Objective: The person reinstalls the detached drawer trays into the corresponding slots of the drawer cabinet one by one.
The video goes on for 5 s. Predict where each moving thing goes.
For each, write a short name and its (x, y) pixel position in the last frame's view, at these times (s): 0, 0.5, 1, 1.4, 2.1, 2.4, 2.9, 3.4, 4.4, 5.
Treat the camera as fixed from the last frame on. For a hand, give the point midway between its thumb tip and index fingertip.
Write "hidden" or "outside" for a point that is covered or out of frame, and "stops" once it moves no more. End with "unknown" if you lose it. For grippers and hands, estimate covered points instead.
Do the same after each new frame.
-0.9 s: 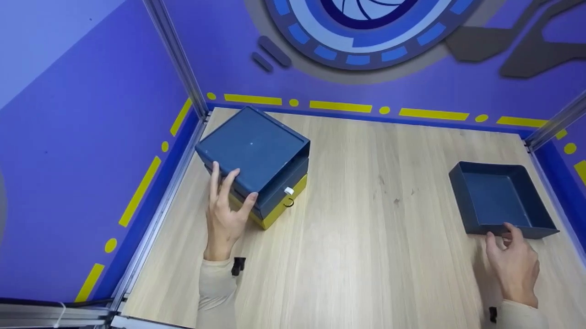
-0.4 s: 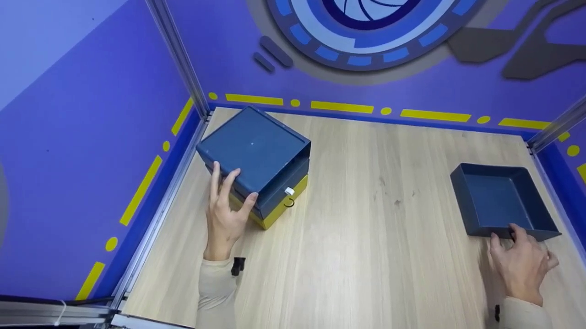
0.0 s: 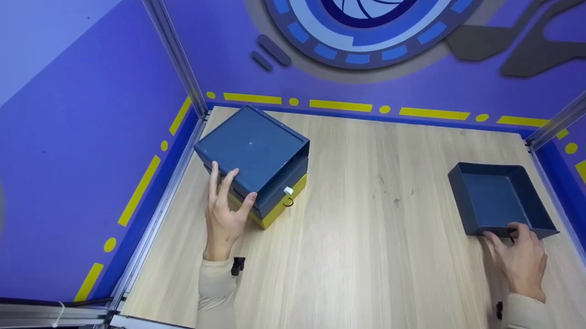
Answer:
dark blue drawer tray: (499, 199) (492, 202) (458, 197) (426, 194) (350, 213) (335, 216) (319, 215) (317, 210) (312, 194) (303, 189)
right hand: (499, 234) (496, 238) (470, 234) (446, 233) (386, 250) (378, 253) (363, 251) (359, 247) (345, 230) (327, 224)

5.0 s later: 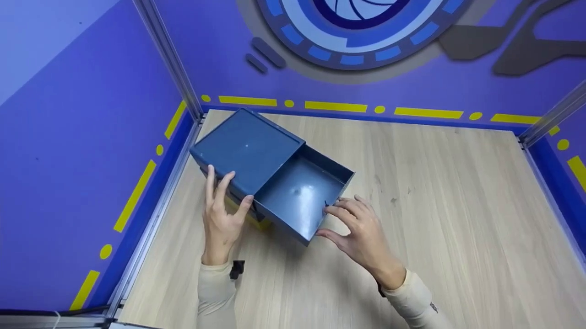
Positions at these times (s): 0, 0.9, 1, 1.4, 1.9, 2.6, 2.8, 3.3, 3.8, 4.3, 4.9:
dark blue drawer tray: (300, 191) (293, 187) (292, 186) (287, 183) (283, 182) (280, 181) (279, 180) (280, 179) (280, 179) (280, 178) (290, 185)
blue and yellow drawer cabinet: (251, 164) (251, 164) (251, 164) (251, 164) (251, 164) (251, 164) (251, 164) (251, 164) (251, 164) (252, 165) (271, 163)
right hand: (325, 225) (312, 218) (310, 216) (298, 206) (288, 200) (284, 195) (285, 195) (301, 167) (304, 150) (300, 153) (315, 165)

